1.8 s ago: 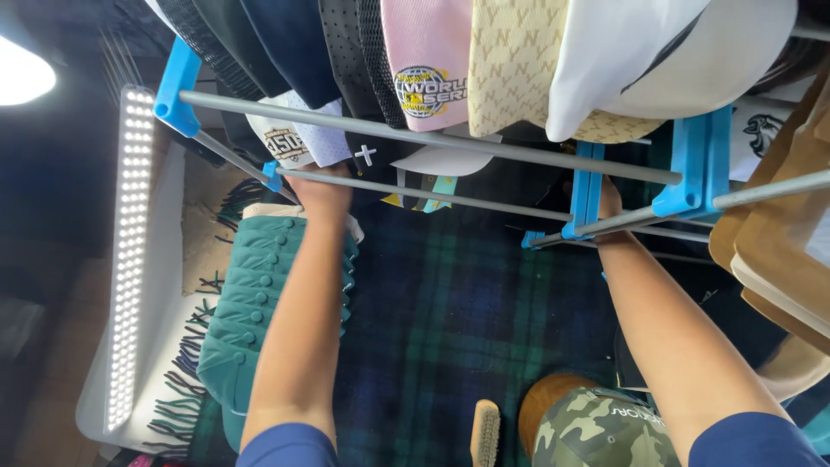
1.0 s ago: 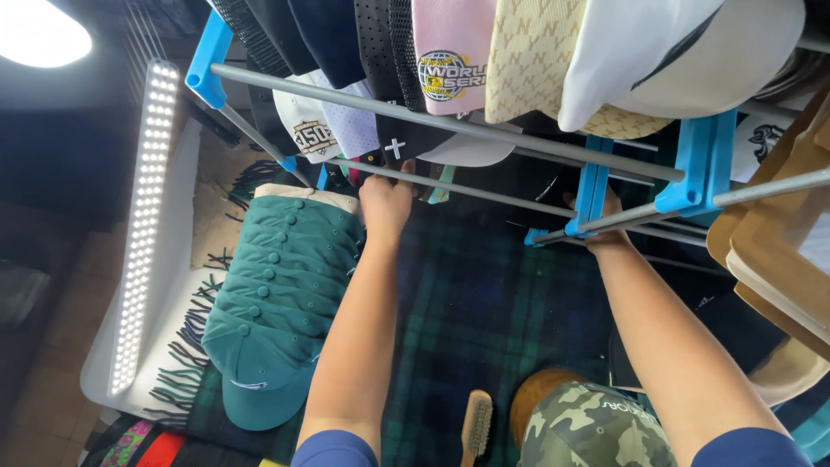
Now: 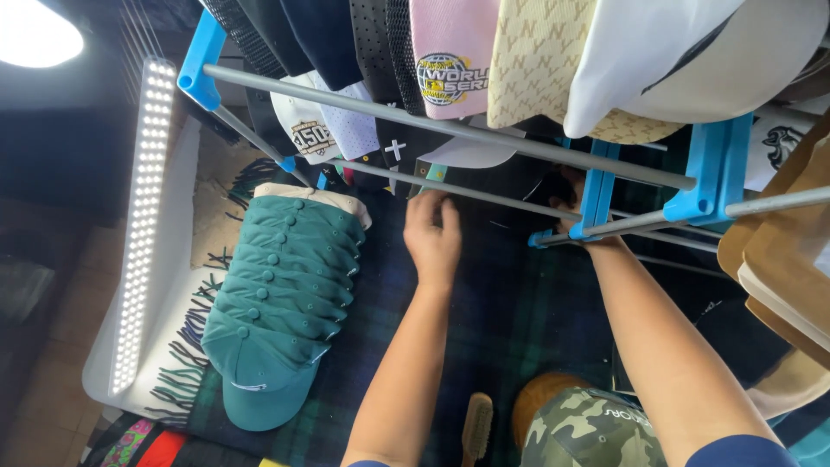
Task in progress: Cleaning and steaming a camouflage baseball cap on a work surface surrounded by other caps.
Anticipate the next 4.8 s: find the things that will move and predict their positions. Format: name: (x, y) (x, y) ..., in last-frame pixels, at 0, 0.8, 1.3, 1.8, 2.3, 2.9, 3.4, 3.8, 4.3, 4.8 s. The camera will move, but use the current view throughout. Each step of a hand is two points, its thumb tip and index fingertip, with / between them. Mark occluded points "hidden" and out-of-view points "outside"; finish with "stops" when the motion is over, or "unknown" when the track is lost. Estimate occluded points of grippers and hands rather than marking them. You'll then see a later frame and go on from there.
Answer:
camouflage baseball cap: (591, 433) (591, 433) (591, 433) (591, 433) (591, 433) (590, 463) (559, 418) (572, 443) (572, 450) outside
row of dark caps with turquoise, yellow and red accents: (438, 179) (442, 186) (447, 187) (444, 187) (448, 202) stops
left hand: (446, 201)/(449, 191) (511, 213)/(498, 217) (348, 164)/(316, 146) (372, 137)/(334, 116) (517, 457)/(509, 417) outside outside outside outside outside
right hand: (553, 196)/(566, 194) (542, 190)/(558, 168) (533, 207)/(548, 171) (589, 260)/(597, 234) outside/(710, 464) outside outside outside outside outside

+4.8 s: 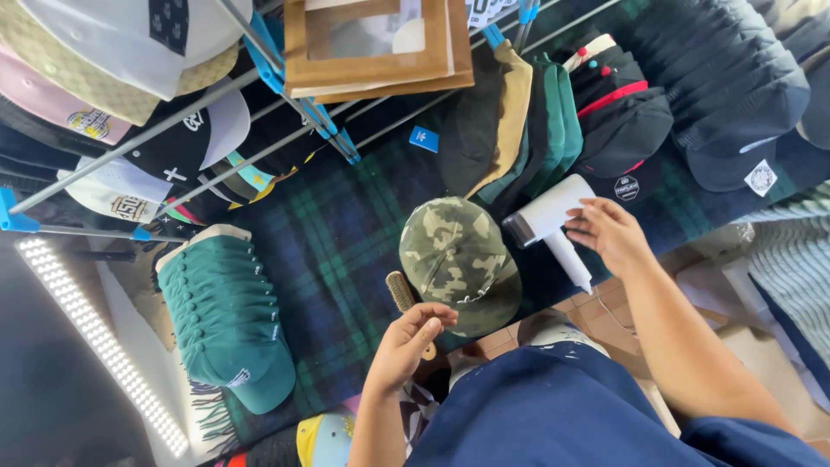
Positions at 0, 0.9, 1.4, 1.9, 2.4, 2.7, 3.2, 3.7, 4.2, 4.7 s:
wooden cleaning brush: (401, 293) (401, 293) (401, 293) (401, 293) (401, 293) (401, 293) (401, 293) (391, 304) (427, 308) (485, 277)
stack of black, tan and green caps: (508, 130) (508, 130) (509, 116) (511, 123) (497, 103) (473, 110) (454, 136) stops
left hand: (438, 320)/(451, 311) (583, 187)/(593, 187) (514, 120)/(483, 116) (512, 121)/(475, 122) (505, 118)/(476, 103) (460, 122)/(444, 105) (409, 304)/(403, 293) (424, 323)/(389, 303) (460, 336)/(430, 296) (426, 353)/(431, 336)
right hand: (586, 208)/(579, 204) (684, 115)/(672, 110) (610, 104)/(594, 88) (534, 104)/(533, 109) (525, 92)/(508, 100) (491, 108)/(473, 115) (592, 165)/(575, 164) (508, 237)/(499, 222) (499, 319)/(491, 276) (541, 307)/(521, 257)

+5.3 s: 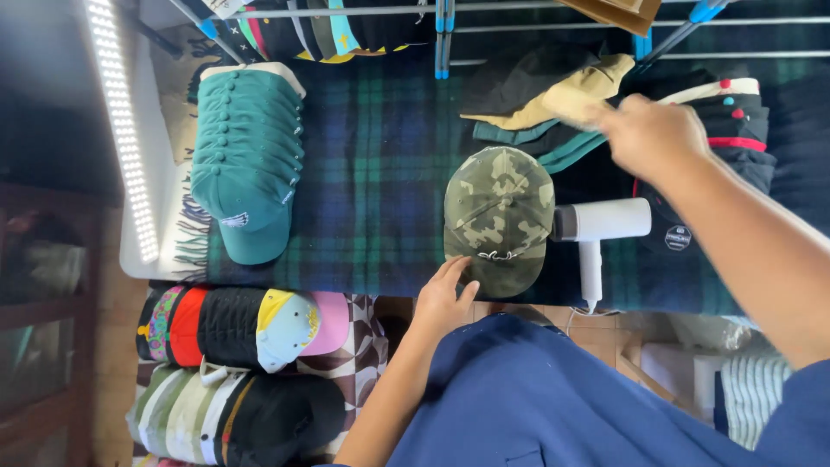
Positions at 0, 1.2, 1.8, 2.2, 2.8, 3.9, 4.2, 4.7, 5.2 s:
wooden cleaning brush: (578, 108) (531, 113) (523, 123) (548, 143) (517, 126) (551, 265) (528, 204) (544, 146) (520, 200)
left hand: (477, 284)/(468, 259) (515, 292)/(492, 260) (505, 292)/(491, 264) (498, 207)/(502, 181) (508, 171)/(500, 142) (501, 172)/(498, 146) (476, 164)/(487, 148) (462, 167)/(465, 152) (455, 203)/(446, 182)
right hand: (609, 126)/(600, 122) (547, 128)/(534, 113) (549, 127)/(525, 117) (564, 169)/(554, 150) (532, 145)/(521, 131) (553, 299)/(561, 275) (538, 253)/(534, 226) (553, 186)/(555, 186) (540, 247)/(534, 230)

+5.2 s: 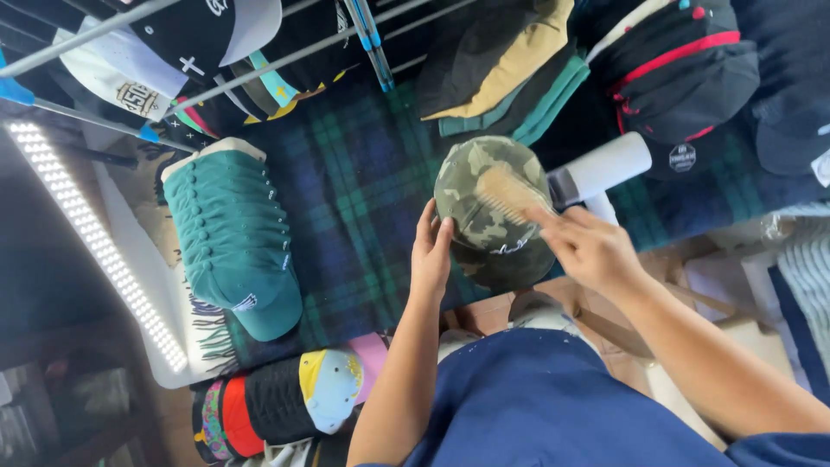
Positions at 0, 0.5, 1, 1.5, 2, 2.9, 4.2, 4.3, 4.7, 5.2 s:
wooden cleaning brush: (511, 196) (477, 129) (557, 172) (473, 125) (568, 233) (558, 189) (553, 222) (559, 197) (558, 202) (557, 279)
left hand: (448, 220)/(431, 200) (467, 191)/(439, 173) (468, 186)/(441, 171) (465, 188)/(441, 169) (491, 137)/(480, 147) (508, 139)/(498, 138) (504, 134)/(500, 135) stops
right hand: (548, 232)/(536, 218) (509, 124)/(489, 121) (598, 182)/(575, 169) (510, 124)/(485, 120) (584, 272)/(583, 244) (553, 229)/(560, 201) (543, 265)/(560, 236) (558, 229)/(569, 208) (552, 244)/(564, 213) (568, 330)/(572, 331)

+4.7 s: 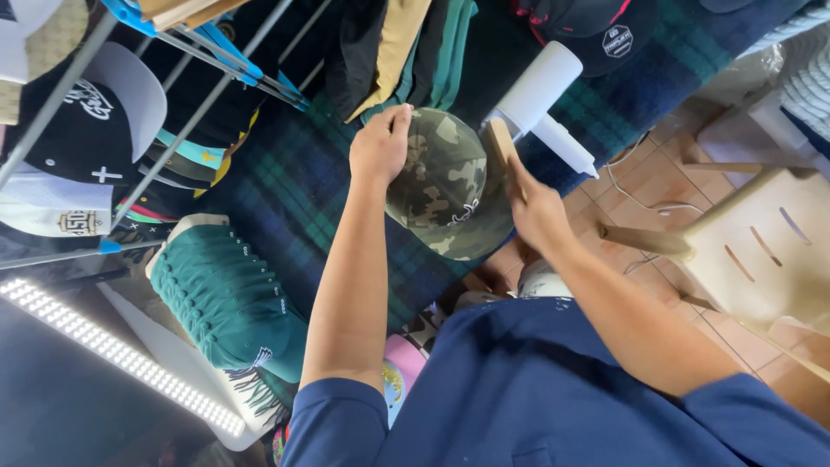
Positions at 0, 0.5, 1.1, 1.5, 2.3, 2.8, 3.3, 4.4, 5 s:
wooden cleaning brush: (501, 147) (531, 222) (500, 167) (506, 263) (536, 211) (495, 204) (487, 260) (488, 128) (469, 135)
left hand: (407, 109)/(410, 110) (408, 108)/(409, 112) (406, 110)/(408, 113) (408, 107)/(409, 111) (403, 109)/(410, 109) (403, 111)/(404, 111) (402, 110)/(405, 112) (401, 107)/(406, 108) (380, 243)/(377, 232)
right hand: (512, 191)/(511, 155) (560, 268)/(564, 268) (510, 208)/(511, 175) (530, 306)/(518, 269) (585, 241)/(565, 208) (547, 152)/(501, 183) (540, 233)/(494, 245) (506, 161)/(505, 130) (509, 185)/(493, 158)

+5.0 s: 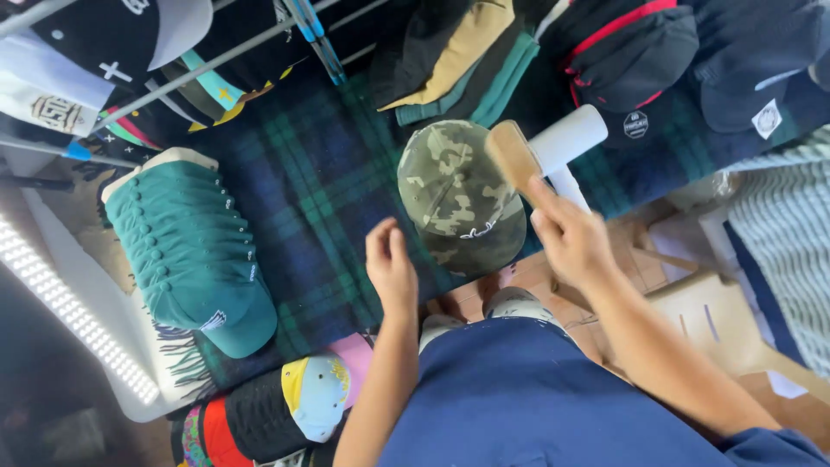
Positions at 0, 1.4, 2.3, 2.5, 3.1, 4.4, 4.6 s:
wooden cleaning brush: (515, 157) (394, 142) (389, 196) (400, 209) (402, 207) (511, 253) (466, 252)
left hand: (393, 233)/(392, 221) (398, 175)/(377, 148) (394, 220)/(379, 206) (406, 234)/(390, 220) (419, 239)/(392, 217) (547, 259)/(506, 260) (496, 254)/(460, 256)
right hand: (536, 212)/(531, 184) (486, 144)/(466, 122) (457, 155)/(432, 135) (426, 159)/(406, 149) (424, 138)/(410, 143) (425, 174)/(412, 176) (425, 170)/(413, 169)

